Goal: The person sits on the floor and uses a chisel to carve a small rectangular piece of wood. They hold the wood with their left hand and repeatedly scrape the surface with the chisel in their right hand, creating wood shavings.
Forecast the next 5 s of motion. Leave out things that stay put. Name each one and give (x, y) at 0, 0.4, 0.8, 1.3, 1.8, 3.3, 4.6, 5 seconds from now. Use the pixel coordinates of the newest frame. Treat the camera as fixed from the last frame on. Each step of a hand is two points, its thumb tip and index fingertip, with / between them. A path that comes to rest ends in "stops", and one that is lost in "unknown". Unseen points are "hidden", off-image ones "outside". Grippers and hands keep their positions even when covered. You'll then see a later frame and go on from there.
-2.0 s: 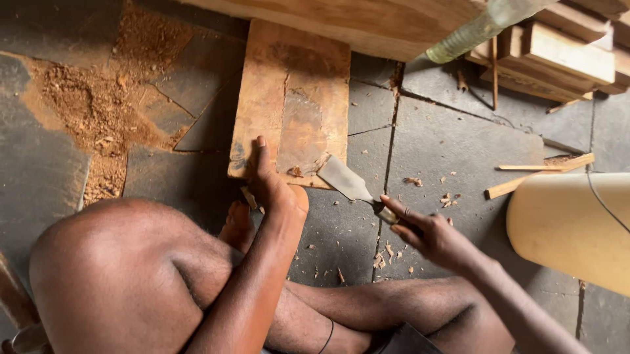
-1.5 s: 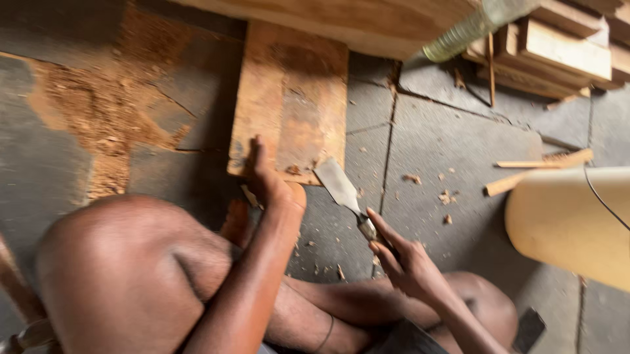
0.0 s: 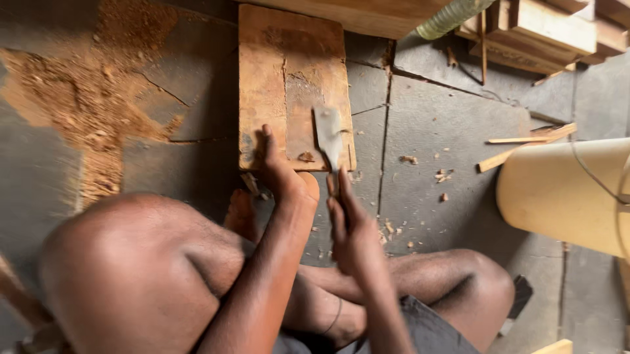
wide-bladed chisel: (335, 165) (350, 220) (342, 233) (339, 230) (336, 225) (335, 217) (357, 228) (356, 226)
small rectangular wooden board: (295, 90) (298, 96) (297, 98) (297, 97) (297, 95) (300, 94) (322, 98) (322, 94)
left hand: (269, 137)/(264, 132) (266, 137)/(260, 133) (266, 136)/(259, 133) (266, 134)/(262, 132) (268, 134)/(263, 132) (269, 134)/(264, 130) (291, 140)/(288, 134) (289, 138)/(291, 132)
right hand: (331, 208)/(342, 174) (348, 264)/(363, 226) (341, 279)/(357, 236) (337, 277)/(353, 234) (334, 268)/(350, 224) (329, 259)/(346, 216) (351, 274)/(370, 230) (350, 269)/(367, 226)

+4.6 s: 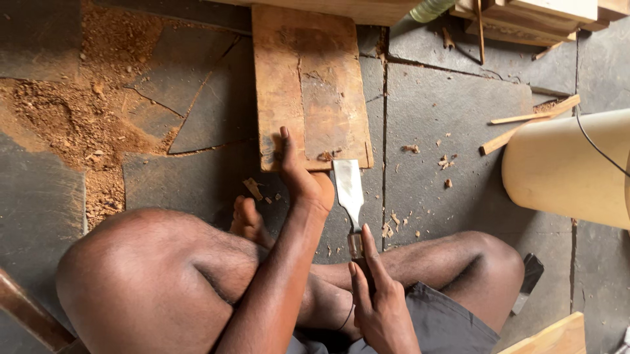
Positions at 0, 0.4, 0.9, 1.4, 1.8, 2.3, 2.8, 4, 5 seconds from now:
wide-bladed chisel: (354, 221) (354, 218) (349, 212) (358, 222) (357, 223) (356, 213) (357, 221) (352, 221) (366, 208)
right hand: (352, 268)/(368, 222) (350, 263)/(364, 218) (347, 253)/(363, 210) (359, 268)/(372, 223) (355, 265)/(371, 220) (356, 254)/(370, 213) (357, 266)/(371, 225) (351, 264)/(365, 221) (376, 243)/(377, 206)

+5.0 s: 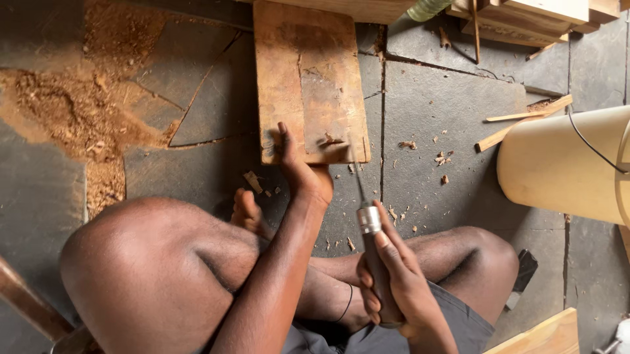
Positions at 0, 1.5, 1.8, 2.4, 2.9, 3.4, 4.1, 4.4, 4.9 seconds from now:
wide-bladed chisel: (365, 204) (352, 214) (355, 214) (360, 211) (356, 202) (354, 202) (365, 214) (358, 214) (357, 211)
small rectangular wooden board: (311, 84) (309, 88) (314, 89) (317, 92) (318, 91) (319, 90) stops
left hand: (281, 130)/(280, 123) (278, 131)/(279, 124) (280, 134)/(278, 124) (286, 131)/(279, 129) (288, 131)/(285, 127) (288, 132)/(283, 131) (299, 129)/(291, 130) (296, 129)/(294, 129) (332, 145)/(338, 152)
right hand: (375, 237)/(376, 202) (352, 256)/(365, 213) (352, 261)/(366, 217) (355, 252)/(372, 211) (352, 245)/(366, 205) (349, 243)/(366, 202) (362, 258)/(375, 213) (353, 255)/(370, 213) (354, 252)/(370, 213)

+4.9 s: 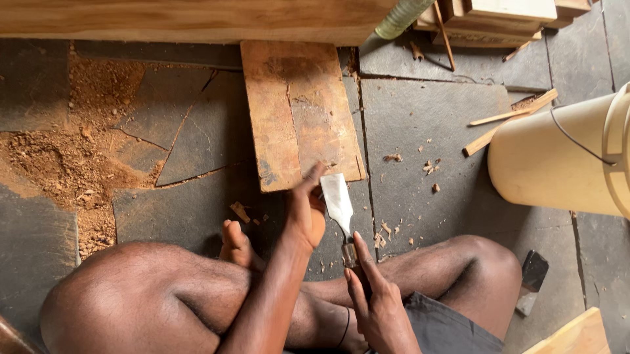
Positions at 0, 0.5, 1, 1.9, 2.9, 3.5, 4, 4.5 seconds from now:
left hand: (318, 168)/(326, 173) (330, 179)/(327, 189) (340, 185)/(332, 177) (335, 177)/(329, 194) (337, 176)/(334, 177) (340, 184)/(333, 178) (297, 176)/(323, 170) (343, 179)/(337, 185)
right hand: (347, 274)/(360, 232) (344, 267)/(358, 226) (357, 281)/(369, 237) (349, 272)/(361, 227) (344, 261)/(355, 223) (350, 265)/(357, 224) (353, 276)/(362, 231) (351, 279)/(363, 231)

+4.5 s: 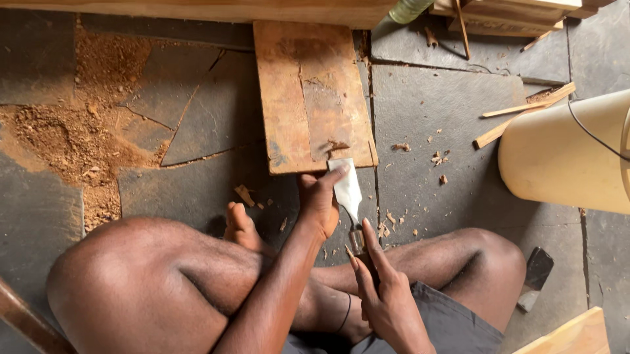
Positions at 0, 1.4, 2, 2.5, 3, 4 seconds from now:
left hand: (348, 167)/(341, 174) (338, 158)/(329, 158) (350, 171)/(344, 167) (346, 168)/(341, 168) (351, 170)/(341, 167) (343, 160)/(342, 163)
right hand: (352, 265)/(366, 219) (346, 250)/(359, 207) (353, 260)/(369, 216) (356, 259)/(368, 214) (366, 264)/(378, 219) (347, 245)/(360, 202)

